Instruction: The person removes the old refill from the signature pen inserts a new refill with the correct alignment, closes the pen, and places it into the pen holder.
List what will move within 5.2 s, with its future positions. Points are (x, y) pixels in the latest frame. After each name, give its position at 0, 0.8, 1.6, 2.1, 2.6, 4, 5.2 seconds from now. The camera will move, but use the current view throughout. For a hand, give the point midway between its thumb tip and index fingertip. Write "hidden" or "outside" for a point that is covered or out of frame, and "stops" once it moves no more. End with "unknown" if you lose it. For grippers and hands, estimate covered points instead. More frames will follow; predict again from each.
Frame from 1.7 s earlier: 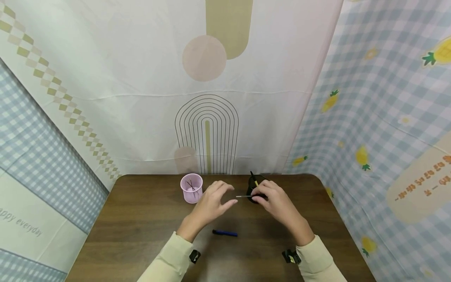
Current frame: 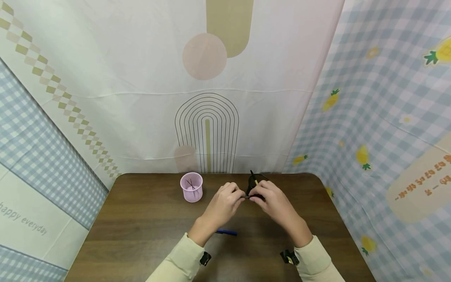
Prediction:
thin pen refill: (247, 197) (244, 196) (241, 196) (239, 196) (235, 197) (229, 195) (229, 201)
left hand: (246, 197) (243, 196) (239, 196) (236, 197) (233, 198) (226, 196) (227, 203)

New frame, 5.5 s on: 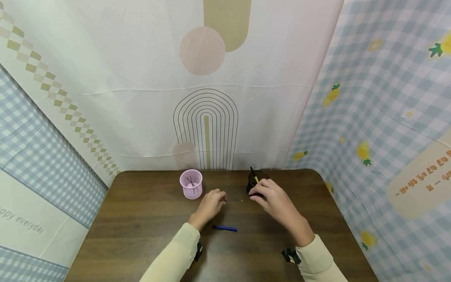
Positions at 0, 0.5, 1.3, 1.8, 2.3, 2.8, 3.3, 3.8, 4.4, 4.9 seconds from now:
black pen grip section: (255, 194) (254, 195) (255, 195) (255, 194) (254, 194) (252, 191) (251, 191) (249, 191) stops
left hand: (227, 202) (226, 205) (225, 209) (225, 208) (225, 209) (225, 202) (219, 193) (206, 185) (194, 176) (193, 174)
right hand: (252, 197) (251, 198) (251, 199) (251, 198) (250, 197) (246, 193) stops

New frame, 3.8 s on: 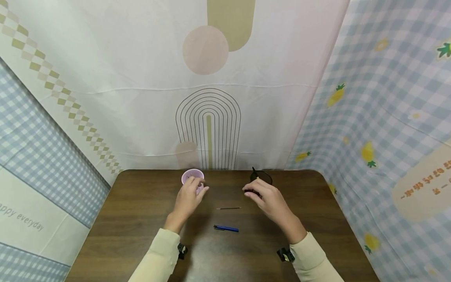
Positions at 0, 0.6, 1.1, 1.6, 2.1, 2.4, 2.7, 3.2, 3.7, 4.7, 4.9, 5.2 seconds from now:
left hand: (208, 185) (196, 175) (195, 174) (196, 178) (197, 179) (197, 179) (196, 179) (196, 179) (197, 179) stops

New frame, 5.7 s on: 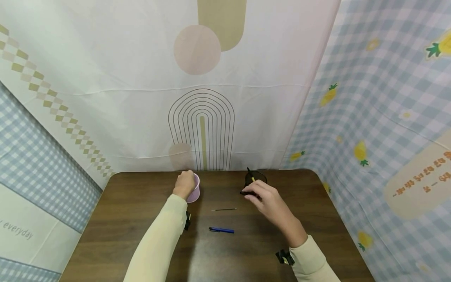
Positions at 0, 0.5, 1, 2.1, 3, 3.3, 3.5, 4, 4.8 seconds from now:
thin pen refill: hidden hidden hidden hidden (188, 189) (190, 184) (192, 171) (193, 168) (200, 170)
left hand: (194, 179) (194, 180) (194, 180) (192, 182) (192, 179) (192, 177) (193, 174) (195, 173) (202, 169)
right hand: (245, 195) (246, 196) (247, 195) (247, 194) (247, 194) (249, 194) (250, 193) (251, 191) (251, 189)

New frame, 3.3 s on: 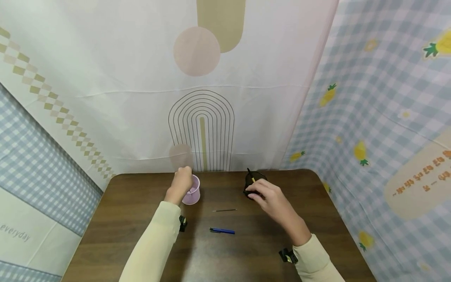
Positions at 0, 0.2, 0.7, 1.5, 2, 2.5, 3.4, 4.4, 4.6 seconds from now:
thin pen refill: (190, 185) (193, 171) (194, 169) (200, 171) (209, 173) (219, 179) (231, 186) (237, 189) (239, 190)
left hand: (192, 178) (194, 175) (195, 173) (203, 170) (211, 175) (220, 180) (228, 184) (235, 186) (236, 187)

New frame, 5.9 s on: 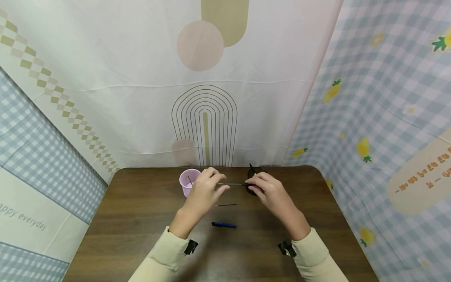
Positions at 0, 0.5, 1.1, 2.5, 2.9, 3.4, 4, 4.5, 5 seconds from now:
thin pen refill: (236, 184) (237, 185) (239, 185) (241, 184) (243, 184) stops
left hand: (229, 183) (229, 184) (231, 185) (230, 185) (228, 196) (226, 213) (225, 223) stops

